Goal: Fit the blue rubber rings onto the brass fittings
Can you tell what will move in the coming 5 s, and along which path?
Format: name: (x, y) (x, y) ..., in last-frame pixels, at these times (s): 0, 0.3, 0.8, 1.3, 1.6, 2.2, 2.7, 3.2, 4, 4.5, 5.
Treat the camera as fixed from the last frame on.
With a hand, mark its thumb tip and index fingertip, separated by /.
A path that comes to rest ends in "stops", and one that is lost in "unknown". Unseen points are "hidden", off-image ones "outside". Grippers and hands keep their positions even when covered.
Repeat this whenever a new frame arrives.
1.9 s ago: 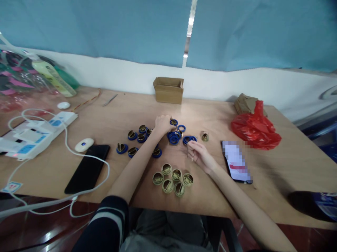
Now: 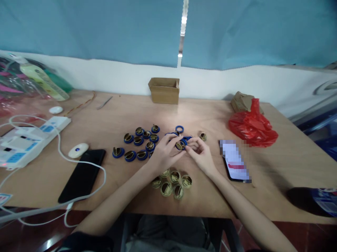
left hand: (183, 149)/(184, 137) (178, 146)/(184, 137) (178, 145)/(180, 139) (179, 144)/(181, 142) (179, 145)/(181, 146) (178, 143)/(181, 142) (179, 144)/(181, 143) (179, 139)/(174, 145) (183, 152)/(178, 138) (188, 157)/(183, 140) (188, 157)/(185, 142)
right hand: (184, 147)/(188, 144) (187, 145)/(190, 143) (186, 146)/(188, 143) (186, 147)/(188, 144) (187, 146)/(188, 147) (187, 143)/(190, 141) (188, 144)/(191, 140) (193, 139)/(193, 144) (194, 140)/(197, 148) (188, 146)/(192, 151) (185, 150)/(189, 150)

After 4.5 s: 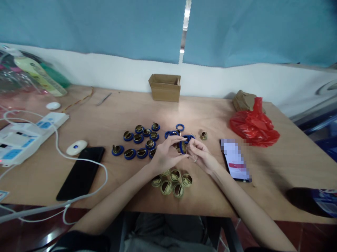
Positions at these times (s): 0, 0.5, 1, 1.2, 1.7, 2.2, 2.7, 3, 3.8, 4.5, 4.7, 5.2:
brass fitting with blue ring: (182, 148) (182, 149) (182, 150) (184, 148) (184, 149) (185, 149) (181, 148) (182, 147) (181, 148) (181, 148) (182, 148) (170, 149)
left hand: (188, 156)/(184, 139) (188, 156)/(186, 140) (181, 153)/(187, 148) (179, 154)/(184, 153) (179, 155)/(185, 152) (181, 156)/(189, 151) (181, 152)/(184, 140) (184, 153)/(182, 139) (181, 151)/(186, 141) (184, 153)/(185, 141) (185, 154)/(187, 141) (172, 152)/(172, 150)
right hand: (189, 145)/(193, 150) (186, 149)/(189, 149) (182, 154)/(187, 158) (183, 154)/(189, 162) (182, 155)/(190, 164) (184, 154)/(190, 165) (182, 153)/(184, 153) (182, 151)/(188, 148) (181, 154)/(182, 155) (186, 144)/(186, 149) (186, 145)/(187, 151) (195, 137)/(196, 142)

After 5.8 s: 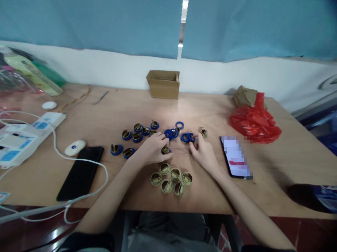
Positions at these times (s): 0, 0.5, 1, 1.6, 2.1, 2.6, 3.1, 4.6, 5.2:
brass fitting: (177, 131) (177, 131) (177, 131) (177, 131) (177, 131) (179, 132) (180, 123) (183, 136) (188, 139)
blue rubber ring: (192, 137) (192, 136) (192, 136) (192, 136) (192, 138) (194, 138) (201, 134) (187, 137) (185, 137)
left hand: (171, 152)/(166, 150) (170, 138)/(171, 135) (166, 141)/(169, 132) (167, 134)/(171, 127) (173, 141)/(178, 135) (180, 132)/(179, 128) (177, 127)/(183, 119) (184, 143)/(188, 131) (186, 142)/(189, 131)
right hand: (191, 143)/(191, 140) (191, 140)/(192, 142) (190, 140)/(190, 140) (190, 140)/(192, 132) (190, 140)/(189, 134) (190, 139)/(191, 133) (196, 134)/(198, 129) (188, 144)/(187, 130) (185, 144)/(185, 130)

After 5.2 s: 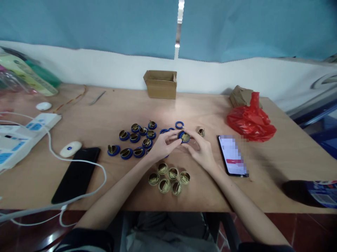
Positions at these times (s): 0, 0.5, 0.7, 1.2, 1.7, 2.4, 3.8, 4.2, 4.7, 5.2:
brass fitting: (185, 138) (183, 133) (184, 136) (185, 139) (185, 140) (184, 137) (178, 135) (179, 136) (181, 140) (180, 143)
left hand: (184, 141)/(186, 131) (182, 137)/(185, 129) (182, 138)/(186, 130) (183, 139)/(188, 134) (182, 138)/(186, 135) (184, 142)/(188, 132) (182, 141)/(180, 130) (183, 142)/(181, 132) (187, 147)/(184, 133) (188, 149)/(187, 136)
right hand: (183, 144)/(182, 129) (188, 139)/(184, 131) (189, 138)/(184, 134) (190, 137)/(188, 139) (190, 137)/(187, 140) (189, 138)/(185, 135) (195, 141)/(195, 142) (191, 143)/(195, 143) (192, 144)/(199, 149) (191, 138)/(193, 144)

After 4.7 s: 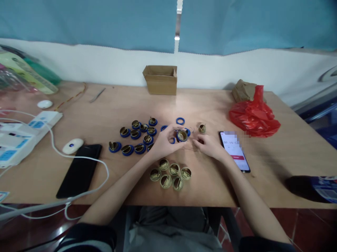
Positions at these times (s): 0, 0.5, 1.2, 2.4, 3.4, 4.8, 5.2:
brass fitting: (181, 136) (180, 139) (180, 136) (181, 140) (182, 140) (181, 148) (177, 149)
blue rubber ring: (181, 137) (183, 138) (184, 137) (181, 141) (181, 142) (182, 149) (178, 151)
left hand: (187, 143)/(184, 129) (189, 145)/(188, 132) (186, 141)/(191, 129) (184, 133)/(189, 135) (183, 134)/(188, 135) (183, 151)/(186, 147) (181, 150)/(180, 150)
right hand: (193, 140)/(200, 145) (192, 133)/(193, 140) (192, 134)/(191, 139) (183, 140)/(188, 147) (186, 136)/(188, 143) (196, 132)/(197, 133) (190, 136)/(186, 133)

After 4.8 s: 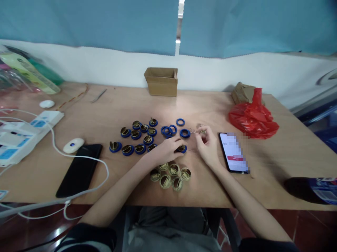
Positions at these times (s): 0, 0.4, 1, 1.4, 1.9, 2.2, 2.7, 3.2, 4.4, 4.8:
brass fitting: (181, 148) (177, 149) (174, 148) (175, 147) (176, 147) (176, 145) (173, 148) stops
blue rubber ring: (182, 150) (178, 152) hidden hidden hidden hidden (173, 150) stops
blue rubber ring: (185, 133) (185, 133) (206, 121) (204, 128) (202, 128) (202, 128) (187, 134) (184, 135) stops
brass fitting: (201, 130) (201, 130) (201, 130) (204, 129) (203, 129) (203, 129) (188, 134) (185, 135) stops
left hand: (183, 152)/(186, 148) (181, 151)/(179, 150) (179, 148)/(177, 147) (180, 147)/(177, 146) (180, 147)/(176, 145) (179, 143)/(177, 144) (182, 133)/(185, 133) (182, 134)/(184, 134) (183, 135)/(184, 133) (184, 140)/(186, 130)
right hand: (196, 133)/(197, 134) (190, 137)/(186, 134) (204, 126)/(204, 125) (201, 130)/(202, 126) (199, 131)/(200, 123) (199, 131)/(200, 123) (187, 138)/(186, 127) (190, 136)/(187, 127) (188, 137)/(183, 133) (189, 135)/(185, 133)

